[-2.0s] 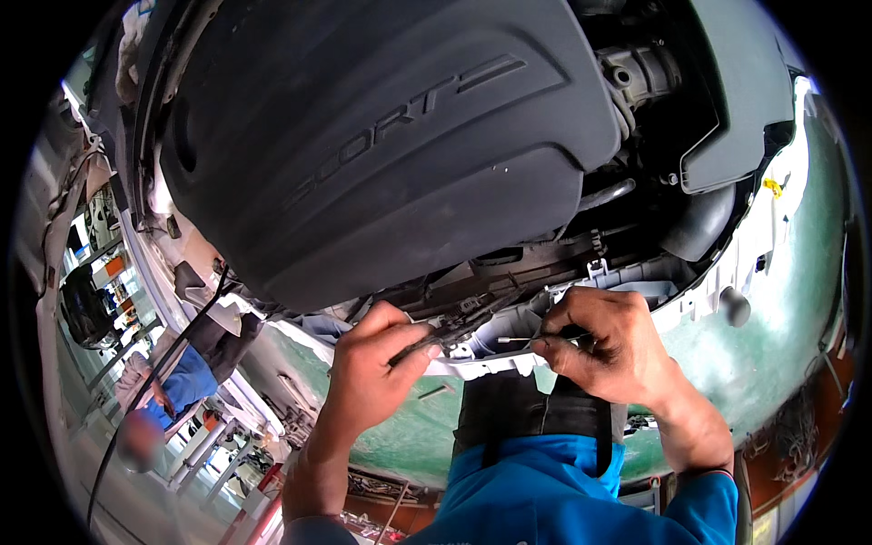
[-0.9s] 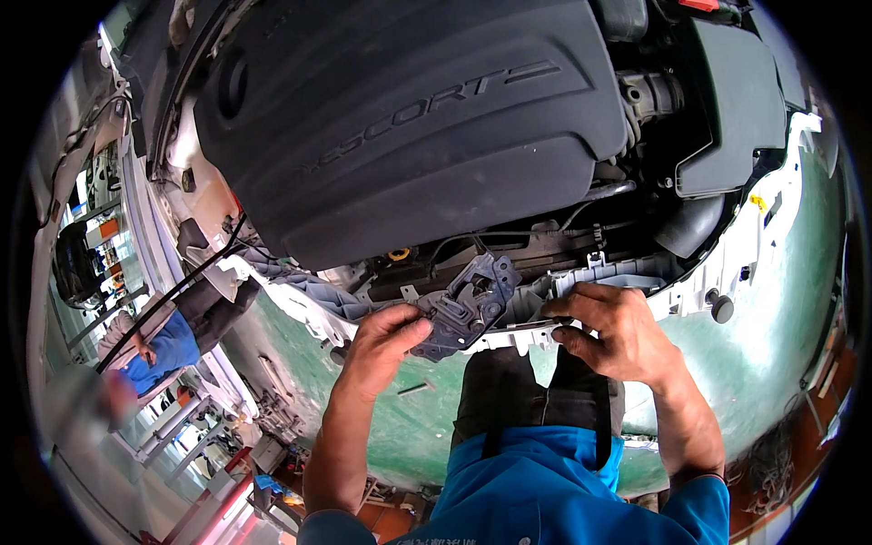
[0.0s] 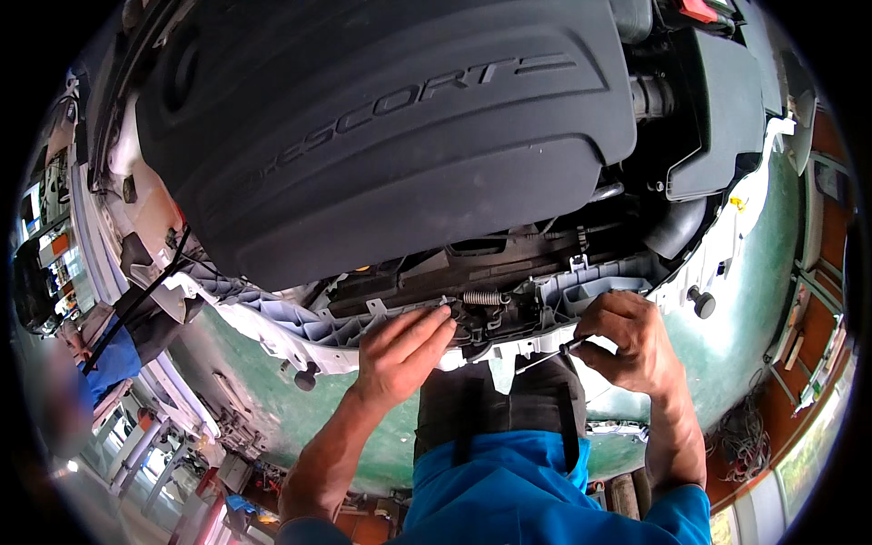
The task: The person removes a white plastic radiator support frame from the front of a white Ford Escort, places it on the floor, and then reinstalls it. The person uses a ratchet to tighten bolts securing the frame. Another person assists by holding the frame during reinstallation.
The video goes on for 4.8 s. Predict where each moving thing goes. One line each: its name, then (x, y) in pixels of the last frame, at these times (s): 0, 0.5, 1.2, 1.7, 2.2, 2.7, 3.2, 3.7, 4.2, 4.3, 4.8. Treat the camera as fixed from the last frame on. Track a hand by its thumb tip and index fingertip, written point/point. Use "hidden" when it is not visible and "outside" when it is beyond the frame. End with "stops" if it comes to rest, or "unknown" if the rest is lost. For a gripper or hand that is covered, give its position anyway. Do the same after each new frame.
black metal hood latch with spring: (484, 317) (480, 305) (493, 318) (493, 320) (503, 322) (506, 339) (494, 330) (495, 339) (491, 339) (490, 336) (486, 321)
black release cable with metal wire end: (561, 350) (563, 353) (562, 367) (558, 358) (556, 349) (551, 344) (556, 340) (561, 342) (563, 340) (560, 336) (556, 325)
left hand: (440, 333)/(448, 324) (439, 334)/(443, 311) (454, 336)/(458, 328) (456, 338)/(463, 328) (463, 351)/(469, 342) (470, 381)/(474, 341) (446, 374)/(438, 328) (449, 379)/(442, 349) (442, 373)/(437, 345) (443, 371)/(436, 343) (444, 371)/(437, 319)
right hand: (578, 352)/(586, 335) (581, 352)/(587, 337) (583, 366)/(584, 342) (578, 359)/(582, 337) (566, 340)/(554, 319) (562, 342)/(554, 326) (562, 337)/(560, 326) (561, 340)/(563, 329) (566, 342)/(565, 323) (563, 342)/(560, 322) (557, 335)/(555, 310)

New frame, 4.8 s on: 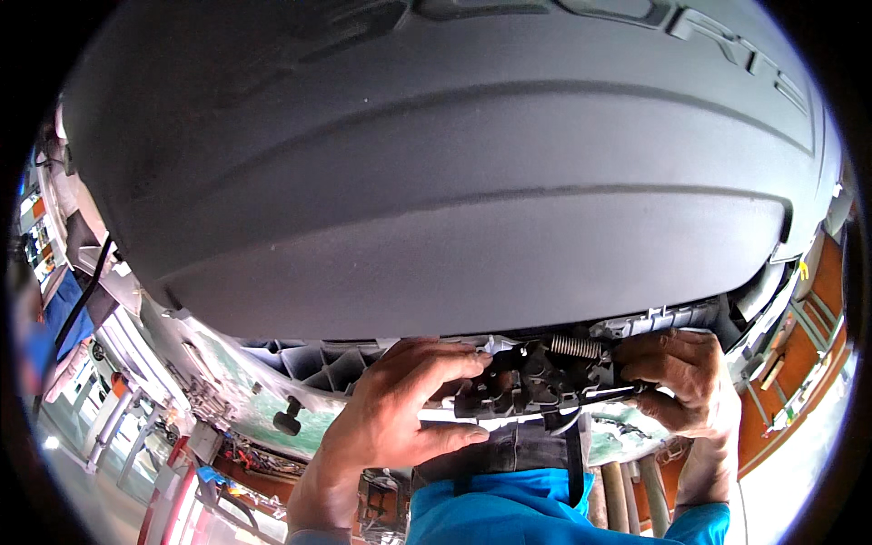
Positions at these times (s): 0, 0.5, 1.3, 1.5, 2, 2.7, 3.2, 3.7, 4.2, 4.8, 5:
black metal hood latch with spring: (545, 377) (542, 367) (561, 350) (567, 352) (600, 351) (570, 368) (558, 369) (571, 345) (577, 347) (580, 341) (577, 333)
black release cable with metal wire end: (629, 390) (635, 364) (649, 340) (649, 346) (680, 347) (663, 377) (646, 380) (658, 372) (663, 375) (671, 369) (663, 358)
black wiring harness with connector: hidden hidden hidden hidden hidden hidden hidden hidden hidden (152, 304) (149, 323)
left hand: (481, 436)/(479, 371) (479, 409)/(489, 356) (513, 370)/(498, 349) (515, 378)/(499, 360) (526, 385)/(507, 382) (514, 395)/(507, 371) (512, 396)/(493, 369) (293, 301)/(282, 281) (263, 304)/(254, 279) (140, 339)/(132, 317) (149, 351)/(149, 325)
right hand: (626, 399)/(633, 373) (634, 379)/(638, 356) (639, 368)/(643, 333) (636, 370)/(642, 340) (655, 368)/(667, 340) (653, 378)/(653, 362) (644, 388)/(648, 368) (656, 383)/(655, 368) (653, 383)/(659, 370) (664, 384)/(667, 360) (669, 376)/(672, 348)

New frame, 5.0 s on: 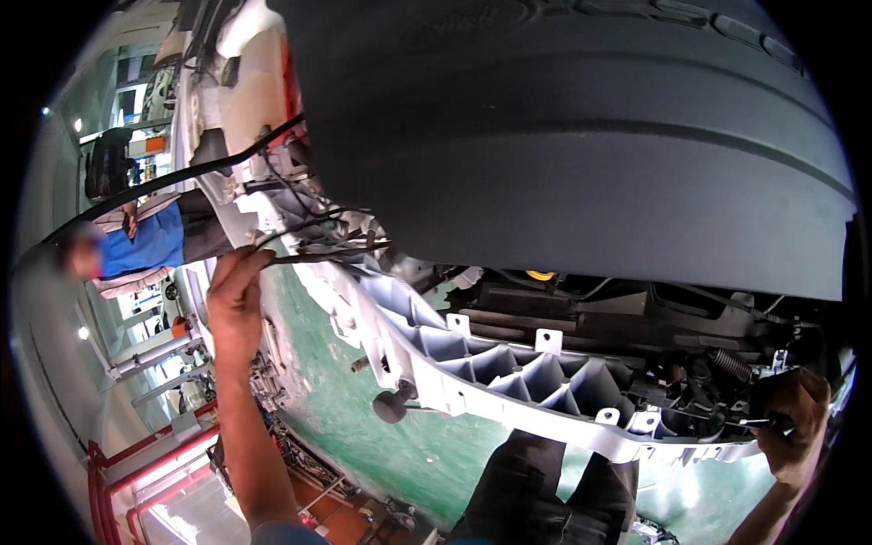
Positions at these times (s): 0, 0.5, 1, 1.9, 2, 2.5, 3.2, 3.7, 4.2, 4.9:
black metal hood latch with spring: (698, 391) (696, 387) (699, 393) (709, 409) (712, 409) (719, 393) (715, 380) (696, 384) (694, 391) (698, 405)
black release cable with metal wire end: (767, 422) (767, 423) (766, 433) (777, 442) (780, 440) (781, 425) (767, 413) (750, 418) (756, 429) (748, 441)
black wiring harness with connector: (270, 251) (306, 247) (306, 247) (286, 240) (268, 268) (211, 317) (273, 424) (436, 401) (515, 390) (541, 398)
left hand: (255, 279)/(268, 253) (310, 311)/(295, 235) (402, 278)/(402, 255) (294, 245)/(296, 217) (271, 264)/(273, 235) (219, 327)/(211, 303) (333, 406)/(333, 371) (479, 399)/(476, 368) (535, 399)/(546, 370) (530, 417)/(563, 378)
right hand: (768, 442)/(777, 411) (766, 440)/(775, 412) (756, 444)/(765, 424) (762, 449)/(776, 431) (766, 450)/(781, 430) (774, 433)/(786, 410) (756, 433)/(770, 408) (750, 423)/(761, 407) (753, 431)/(763, 417) (745, 440)/(761, 427)

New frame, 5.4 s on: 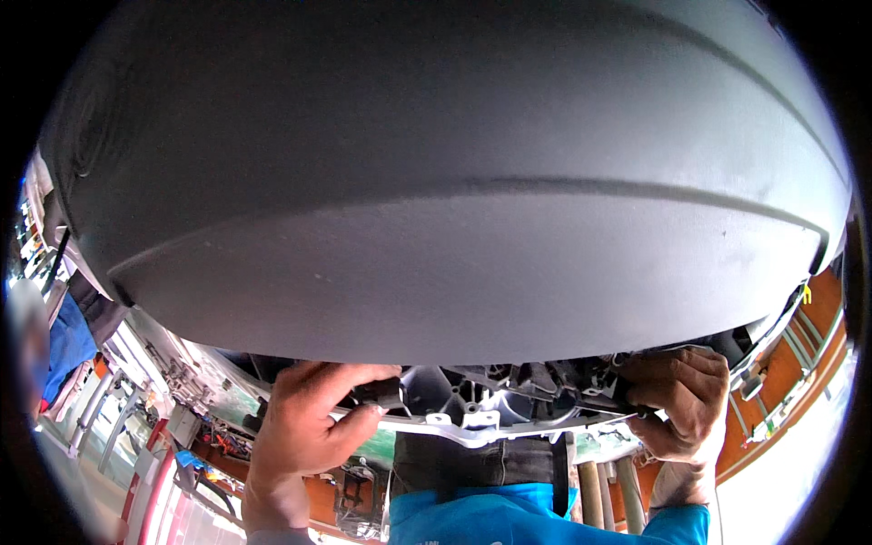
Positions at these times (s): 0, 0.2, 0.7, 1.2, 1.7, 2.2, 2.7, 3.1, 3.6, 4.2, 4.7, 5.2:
black metal hood latch with spring: (565, 381) (611, 373) hidden hidden hidden hidden hidden hidden hidden hidden hidden hidden
black release cable with metal wire end: (628, 413) (639, 406) (651, 390) hidden hidden hidden hidden hidden hidden hidden hidden hidden
left hand: (371, 406)/(389, 370) (373, 403)/(391, 365) (368, 402)/(388, 365) (425, 385)/(401, 346) (420, 317)/(409, 313) (511, 390)/(517, 365) (508, 387)/(505, 361) (509, 391)/(500, 381) (543, 356)/(558, 321) (541, 439)/(535, 422) (605, 472)/(607, 461) (638, 454)/(639, 448)
right hand: (627, 404)/(640, 400) (629, 398)/(646, 393) (654, 369)/(658, 335) (641, 408)/(660, 325) (683, 317)/(683, 304) (682, 312)/(682, 307) (690, 379)/(720, 334) (687, 398)/(714, 364) (665, 431)/(677, 421) (527, 424)/(524, 420) (504, 443)/(500, 439) (546, 441)/(543, 437)

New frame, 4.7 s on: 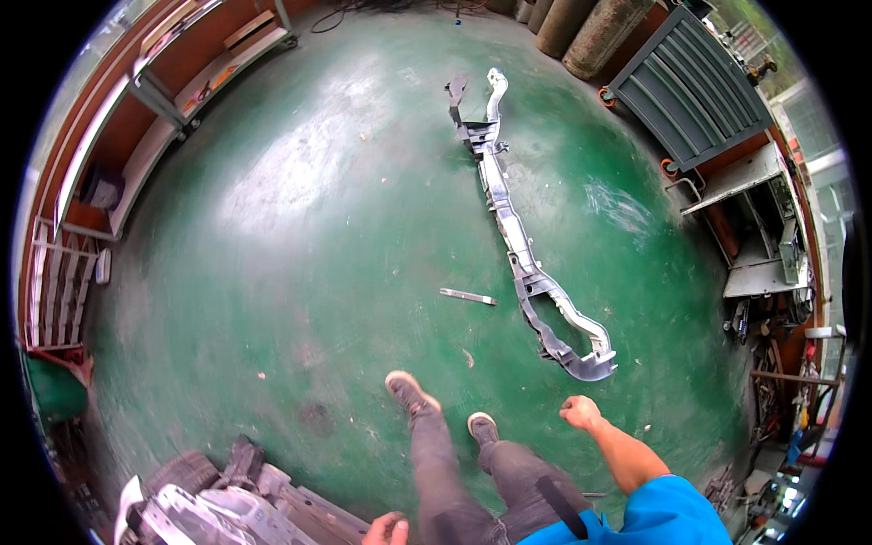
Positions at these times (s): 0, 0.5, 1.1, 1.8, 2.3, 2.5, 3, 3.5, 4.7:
white plastic radiator support frame: (507, 218) (507, 218) (488, 212) (475, 219) (495, 213) (496, 215) (495, 216) (495, 226) (523, 198)
left hand: (403, 520)/(397, 510) (375, 325)/(372, 322) (467, 201)/(452, 208) (490, 181)/(473, 182) (489, 163)/(491, 162) (487, 164)/(489, 164) (516, 187)/(516, 185) (499, 203)/(501, 202) (516, 166)/(522, 163)
right hand: (560, 414)/(563, 411) (533, 346)/(532, 348) (523, 256)/(526, 258) (520, 262)/(524, 260) (531, 244)/(537, 237) (533, 244)/(539, 237) (535, 240)/(541, 238) (535, 231)/(541, 229) (552, 201)/(554, 199)

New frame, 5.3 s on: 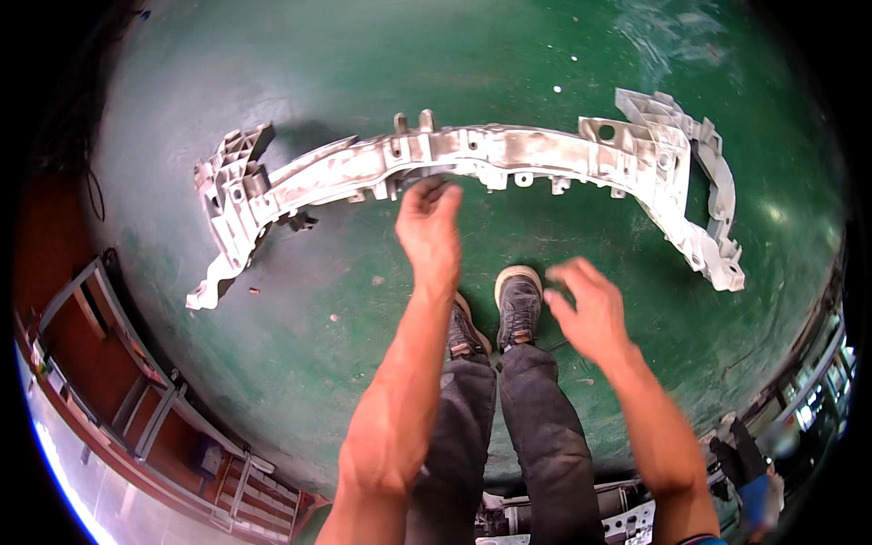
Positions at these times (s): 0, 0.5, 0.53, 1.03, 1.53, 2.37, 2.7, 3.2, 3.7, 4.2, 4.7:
white plastic radiator support frame: (463, 153) (471, 143) (471, 141) (501, 148) (501, 148) (493, 149) (481, 151) (484, 149) (475, 143) stops
small metal bolt with clip: hidden hidden hidden hidden hidden hidden hidden hidden (423, 180) (431, 363) outside
left hand: (450, 183)/(436, 175) (439, 163)/(431, 162) (440, 163)/(433, 162) (432, 162)/(424, 159) (418, 164)/(417, 163) (409, 167)/(414, 168) (402, 168)/(398, 164) (421, 168)/(420, 160) (414, 178)/(430, 181) (438, 386)/(438, 372) outside
right hand: (549, 293)/(553, 273) (454, 367)/(452, 359) (454, 364)/(451, 357) (421, 358)/(417, 356) (417, 345)/(410, 343) (429, 332)/(419, 331) (424, 332)/(417, 329) (434, 328)/(424, 326) (433, 324)/(421, 321) (502, 378)/(499, 349) outside

